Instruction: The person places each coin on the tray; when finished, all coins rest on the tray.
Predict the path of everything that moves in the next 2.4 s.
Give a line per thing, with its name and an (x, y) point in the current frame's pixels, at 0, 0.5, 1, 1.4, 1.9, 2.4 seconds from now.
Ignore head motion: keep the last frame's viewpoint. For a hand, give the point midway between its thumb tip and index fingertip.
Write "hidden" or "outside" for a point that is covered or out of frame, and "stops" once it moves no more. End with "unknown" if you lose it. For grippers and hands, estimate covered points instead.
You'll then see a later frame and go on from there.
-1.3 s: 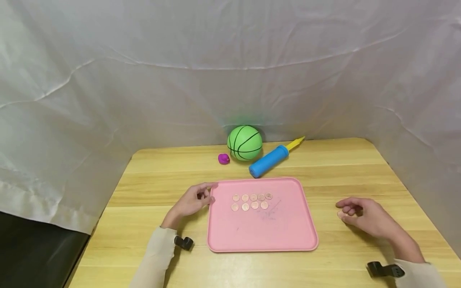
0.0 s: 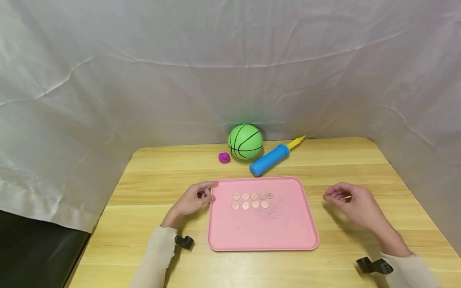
small gold coin: (326, 197) (302, 196) (283, 203) (276, 202) (274, 203) (272, 203)
right hand: (326, 197) (302, 195) (284, 199) (276, 201) (275, 199) (276, 196)

